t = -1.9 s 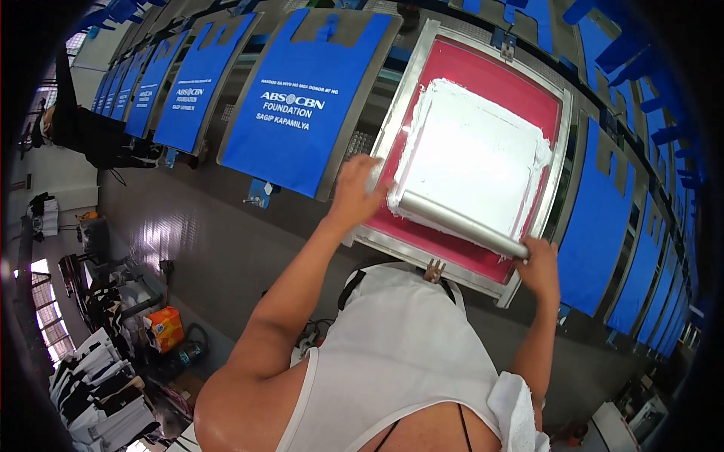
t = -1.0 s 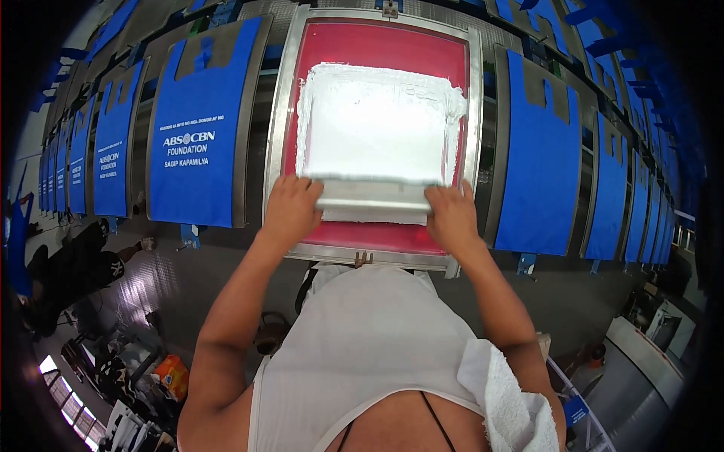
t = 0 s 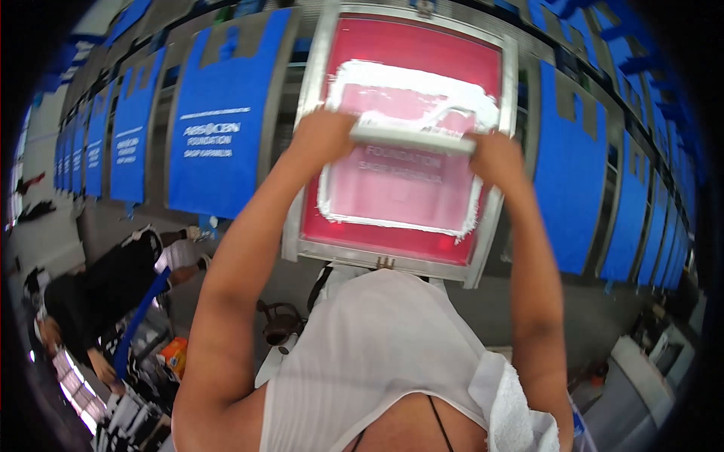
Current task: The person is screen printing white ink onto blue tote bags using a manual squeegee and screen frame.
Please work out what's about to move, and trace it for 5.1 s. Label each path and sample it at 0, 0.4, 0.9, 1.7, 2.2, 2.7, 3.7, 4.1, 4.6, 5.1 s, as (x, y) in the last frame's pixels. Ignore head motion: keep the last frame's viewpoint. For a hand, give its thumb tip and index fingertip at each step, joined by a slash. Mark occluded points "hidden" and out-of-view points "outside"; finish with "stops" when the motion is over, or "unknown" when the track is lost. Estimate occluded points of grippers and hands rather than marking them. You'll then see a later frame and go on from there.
aluminum screen frame with red mesh: (405, 145) (405, 145) (405, 145) (405, 145) (396, 142) (393, 134) (384, 145) (493, 165) (490, 175) (488, 187)
metal-handled squeegee: (412, 140) (404, 164) (392, 239) (398, 56) (382, 57) (378, 227) (387, 186) (493, 221) (488, 212) (480, 219)
left hand: (352, 144)/(350, 132) (346, 170)/(354, 152) (330, 231)/(339, 215) (349, 108)/(337, 89) (377, 281)/(373, 290) (376, 283)/(369, 297) (273, 180)/(270, 169) (382, 202)/(374, 187) (371, 201)/(360, 186) (370, 202)/(361, 186)
right hand: (478, 162)/(466, 143) (463, 187)/(456, 172) (456, 253)/(445, 232) (479, 78)/(466, 64) (442, 71)/(427, 53) (426, 240)/(409, 219) (462, 206)/(464, 193) (558, 248)/(561, 234) (550, 237)/(553, 222) (540, 242)/(543, 228)

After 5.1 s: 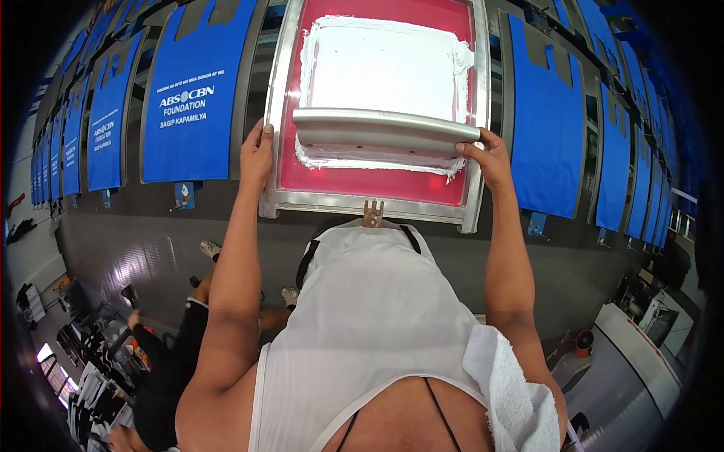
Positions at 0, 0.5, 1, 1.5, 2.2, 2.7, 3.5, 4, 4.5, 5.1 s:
aluminum screen frame with red mesh: (382, 93) (371, 71) (371, 71) (371, 71) (371, 71) (371, 71) (371, 71) (358, 86) (345, 88) (348, 89)
metal-handled squeegee: (385, 131) (379, 148) (375, 97) (368, 178) (366, 170) (368, 39) (368, 23) (350, 12) (340, 70) (343, 154)
left hand: (271, 126)/(268, 119) (312, 144)/(316, 132) (313, 110)/(322, 90) (312, 190)/(317, 168) (301, 170)/(309, 150) (323, 49)/(317, 38) (321, 27)/(316, 12) (354, 221)/(349, 232) (347, 218)/(345, 233) (341, 208)/(340, 222)
right hand: (459, 147)/(462, 134) (451, 171)/(439, 151) (440, 119)/(431, 102) (438, 193)/(426, 174) (439, 179)/(425, 158) (435, 61)/(424, 49) (431, 33)/(419, 23) (415, 18)/(401, 9) (397, 82)/(379, 62) (423, 166)/(425, 150)

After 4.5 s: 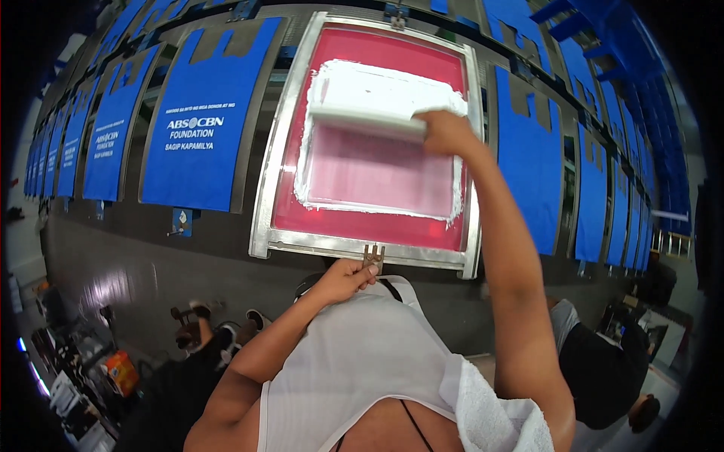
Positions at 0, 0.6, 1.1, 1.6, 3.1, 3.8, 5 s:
aluminum screen frame with red mesh: (379, 141) (380, 142) (380, 143) (395, 138) (367, 144) stops
metal-handled squeegee: (379, 122) (378, 206) (383, 182) (398, 190) (388, 197) (374, 191) (369, 198)
left hand: (377, 269)/(372, 285) (367, 260)/(363, 274) (266, 168)/(261, 162) (297, 173)/(294, 168) (404, 345)/(441, 315) unknown
right hand: (433, 141)/(415, 119) (451, 221)/(452, 205) (452, 198)/(451, 187) (461, 207)/(463, 194) (451, 210)/(453, 194) (439, 208)/(440, 188) (435, 218)/(441, 201)

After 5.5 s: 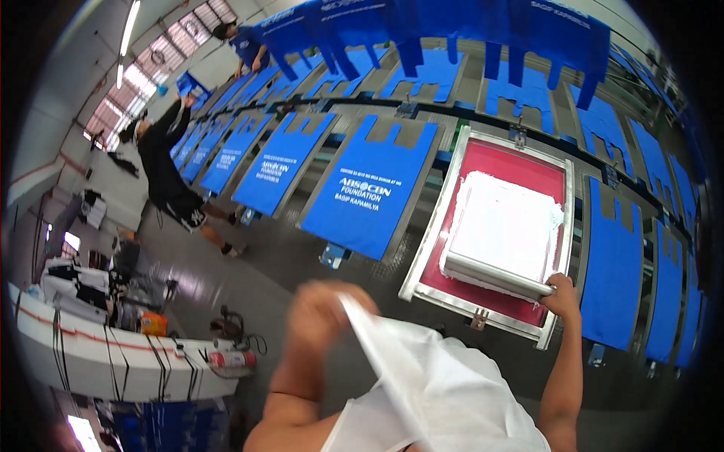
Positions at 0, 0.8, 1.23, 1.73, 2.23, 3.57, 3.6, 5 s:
metal-handled squeegee: (498, 278) (490, 279) (510, 246) (499, 249) (488, 293) (492, 286) (491, 292) (499, 189)
white towel: (390, 367) (333, 404) stops
left hand: (335, 307)/(338, 320) (440, 279)/(446, 253) (472, 231)/(473, 221) (454, 248)/(464, 234) (444, 287)/(454, 273) (444, 279)/(456, 267) (444, 280)/(457, 267) (480, 326)/(472, 341)
right hand: (543, 301)/(549, 289) (543, 301)/(545, 284) (549, 274)/(547, 263) (543, 272)/(539, 256) (534, 312)/(530, 295) (541, 306)/(533, 291) (539, 307)/(531, 291) (533, 200)/(523, 187)

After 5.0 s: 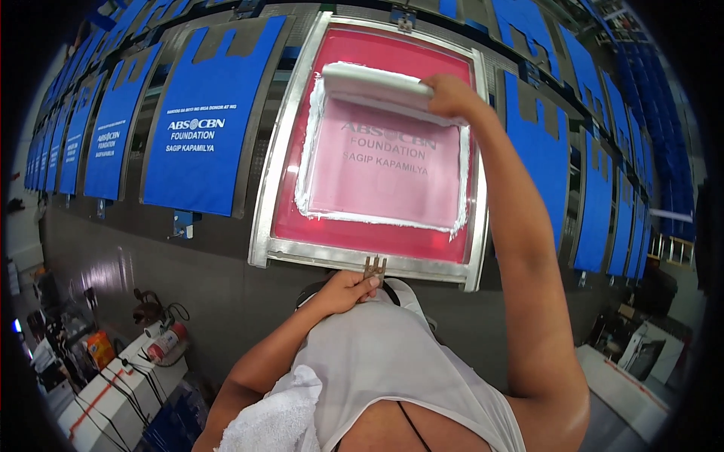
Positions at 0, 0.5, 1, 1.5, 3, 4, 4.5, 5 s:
aluminum screen frame with red mesh: (382, 147) (385, 147) (389, 147) (495, 177) (519, 183) stops
metal-handled squeegee: (382, 89) (375, 232) (393, 188) (510, 224) (545, 256) (540, 255) (544, 156) (540, 236)
left hand: (378, 281)/(373, 298) (375, 272)/(363, 290) (267, 185)/(258, 181) (409, 207)/(394, 193) (526, 256)/(530, 241) (512, 262)/(519, 251) (522, 156)/(521, 146) (513, 239)/(522, 227)
right hand: (436, 104)/(419, 85) (429, 252)/(424, 232) (450, 205)/(451, 193) (551, 243)/(552, 232) (565, 267)/(565, 254) (562, 267)/(558, 256) (563, 177)/(560, 169) (561, 246)/(558, 238)

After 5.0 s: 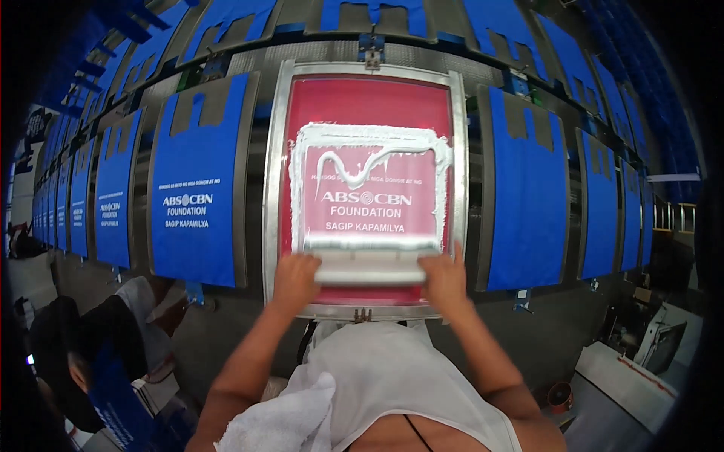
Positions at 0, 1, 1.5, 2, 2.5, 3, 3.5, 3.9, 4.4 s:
aluminum screen frame with red mesh: (364, 190) (364, 190) (364, 190) (364, 190) (366, 195) (370, 197) (363, 191) (363, 191) (457, 184)
metal-handled squeegee: (369, 266) (368, 146) (368, 256) (361, 117) (349, 119) (367, 297) (370, 273) (374, 249) (494, 286)
left hand: (314, 275)/(319, 260) (323, 158)/(315, 145) (311, 267)/(315, 251) (304, 160)/(287, 140) (369, 333)/(369, 342) (371, 335)/(366, 350) (358, 322)/(349, 335) (261, 238)/(261, 234) (482, 270)/(480, 258)
right hand: (431, 272)/(423, 260) (429, 165)/(421, 150) (431, 272)/(421, 253) (440, 132)/(426, 120) (403, 124)/(389, 111) (406, 302)/(391, 286) (437, 278)/(439, 261) (423, 250)/(429, 232) (499, 296)/(505, 275)

